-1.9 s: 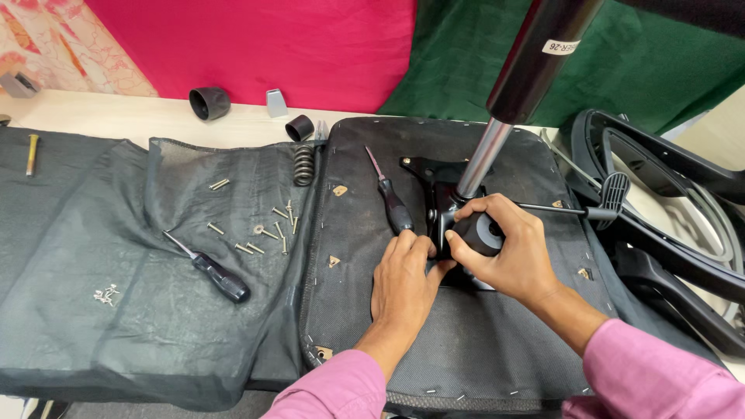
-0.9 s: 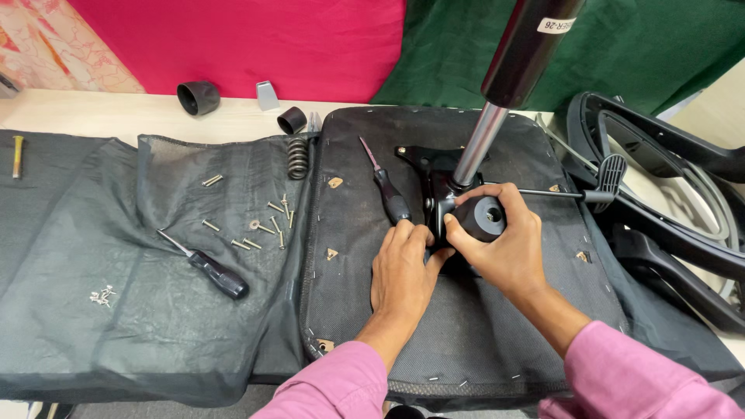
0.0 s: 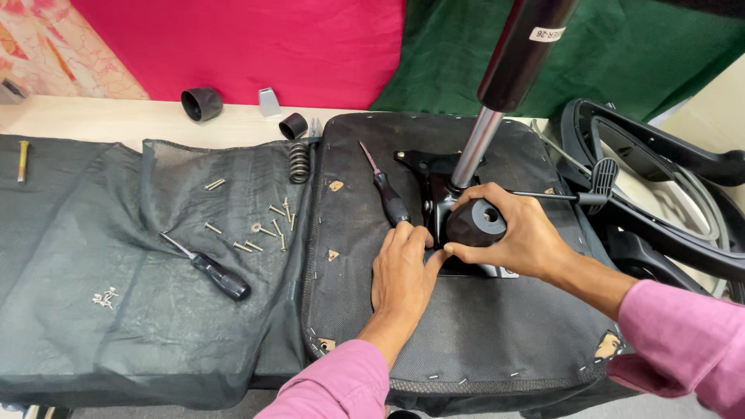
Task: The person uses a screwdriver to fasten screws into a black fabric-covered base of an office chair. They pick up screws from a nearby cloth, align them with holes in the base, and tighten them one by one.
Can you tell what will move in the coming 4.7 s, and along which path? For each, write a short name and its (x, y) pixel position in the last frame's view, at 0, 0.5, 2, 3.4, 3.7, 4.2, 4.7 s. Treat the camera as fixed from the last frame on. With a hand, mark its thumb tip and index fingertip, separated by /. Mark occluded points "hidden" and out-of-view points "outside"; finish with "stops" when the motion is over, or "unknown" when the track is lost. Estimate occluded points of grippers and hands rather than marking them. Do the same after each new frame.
black tension knob: (477, 223) (477, 221) (480, 220) (457, 220) stops
black-handled flat screwdriver with reddish shaft: (388, 192) (388, 192) (388, 192) (381, 241) (373, 281) (336, 256) (334, 242)
metal screw with washer: (263, 230) (263, 230) (263, 230) (263, 230) (263, 230) (263, 230) (251, 258)
left hand: (446, 253)/(428, 244) (448, 252)/(428, 246) (446, 252)/(431, 244) (402, 265)/(383, 298) (389, 299)/(379, 336) (228, 265)/(222, 278) (213, 265)/(222, 254)
right hand: (454, 252)/(463, 204) (444, 226)/(485, 203) (447, 226)/(490, 197) (458, 273)/(506, 236) (399, 327)/(435, 255) (344, 279)/(325, 246) (338, 260)/(331, 231)

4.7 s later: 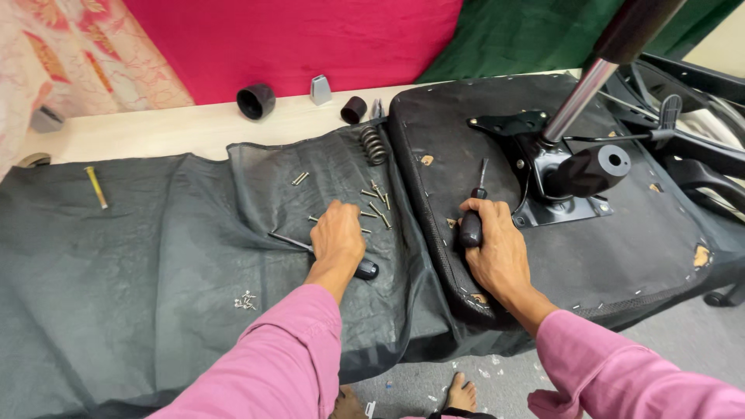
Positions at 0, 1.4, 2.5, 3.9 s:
black-handled flat screwdriver with reddish shaft: (474, 214) (498, 210) (499, 219) (568, 217)
metal screw with washer: (362, 229) (432, 247) (455, 296) (451, 291)
left hand: (349, 228)/(355, 219) (430, 242)/(429, 231) (456, 300)/(462, 283) (463, 308)/(459, 287)
right hand: (469, 233)/(466, 205) (478, 210)/(497, 194) (474, 220)/(492, 204) (544, 214)/(621, 152)

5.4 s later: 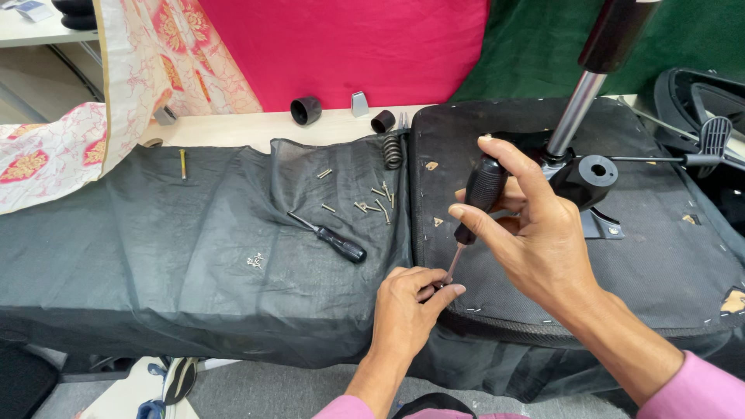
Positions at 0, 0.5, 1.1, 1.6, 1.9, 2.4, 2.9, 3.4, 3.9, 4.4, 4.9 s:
black-handled flat screwdriver with reddish shaft: (477, 204) (455, 210) (452, 208) (457, 209) (454, 210) (461, 207) (465, 205) (448, 213) (457, 215) (451, 218) (453, 221)
right hand: (460, 216)/(483, 140) (461, 210)/(447, 154) (447, 197)/(439, 152) (444, 203)/(454, 158) (456, 205)/(440, 166) (458, 205)/(453, 164) (452, 204)/(471, 148) (432, 213)/(429, 166) (448, 211)/(441, 168) (434, 216)/(432, 171) (448, 215)/(456, 188)

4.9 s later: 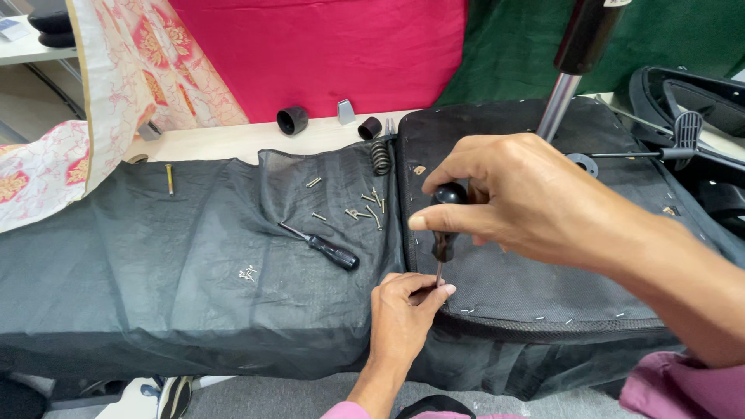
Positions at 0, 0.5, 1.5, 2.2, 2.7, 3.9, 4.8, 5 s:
black-handled flat screwdriver with reddish shaft: (446, 228) (442, 219) (439, 228) (424, 241) (459, 235) (375, 233) (347, 247) (347, 247)
black-handled screwdriver with steel shaft: (325, 247) (325, 247) (325, 247) (325, 247) (325, 247) (328, 239) (367, 274) (397, 245)
left hand: (450, 289)/(439, 279) (448, 289)/(438, 278) (448, 292)/(438, 281) (449, 293)/(437, 282) (450, 293)/(441, 281) (355, 234)/(356, 258) (368, 243)/(375, 275) (391, 228)/(402, 264)
right hand: (440, 223)/(447, 195) (435, 227)/(442, 178) (442, 209)/(508, 188) (423, 256)/(432, 231) (448, 202)/(497, 194) (378, 261)/(389, 233) (389, 287)/(363, 242) (406, 259)/(390, 213)

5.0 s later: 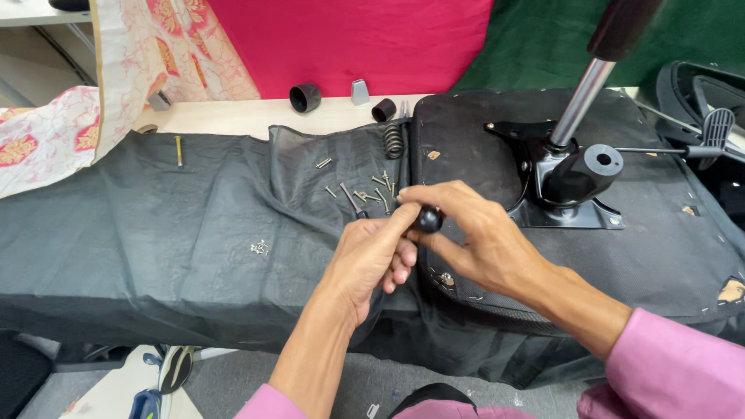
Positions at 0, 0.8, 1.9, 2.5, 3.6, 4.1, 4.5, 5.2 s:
black-handled screwdriver with steel shaft: (425, 220) (503, 202) (511, 219) (483, 215) (482, 206) (478, 214) (478, 217) (488, 226)
left hand: (412, 206)/(420, 244) (460, 283)/(455, 271) stops
right hand: (425, 239)/(413, 191) (482, 207)/(493, 145) (484, 215)/(533, 197) (510, 245)/(480, 208) (463, 226)/(505, 197) (482, 224)/(532, 205) (472, 240)/(493, 188) (477, 244)/(516, 215)

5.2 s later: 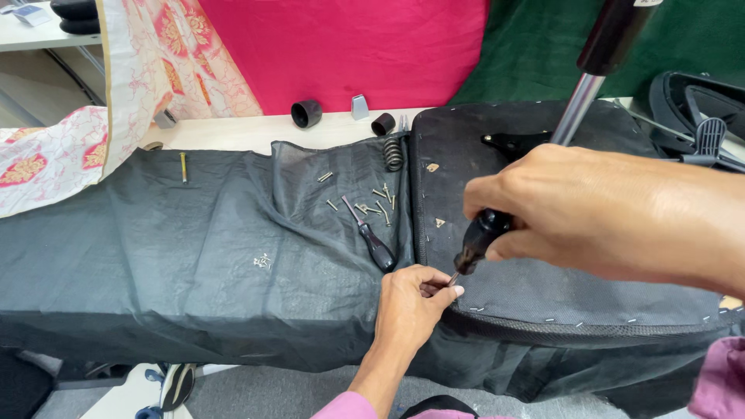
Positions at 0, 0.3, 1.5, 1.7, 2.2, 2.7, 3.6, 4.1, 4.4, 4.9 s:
black-handled screwdriver with steel shaft: (477, 242) (464, 237) (468, 236) (469, 243) (466, 242) (459, 251) (466, 232) (460, 221) (461, 224) (450, 234)
metal screw with washer: (451, 285) (447, 287) (445, 289) (445, 287) (445, 288) (442, 289) stops
left hand: (457, 291)/(449, 282) (456, 292)/(447, 284) (455, 297)/(437, 286) (455, 295)/(437, 286) (453, 294)/(436, 287) (448, 297)/(431, 288) (448, 285)/(432, 281) stops
right hand: (470, 257)/(507, 227) (456, 254)/(477, 219) (519, 243)/(472, 227) (472, 264)/(450, 220) (496, 240)/(486, 222) (436, 259)/(439, 209) (481, 231)/(475, 202) (453, 234)/(435, 199) (465, 232)/(487, 199) (465, 230)/(443, 203)

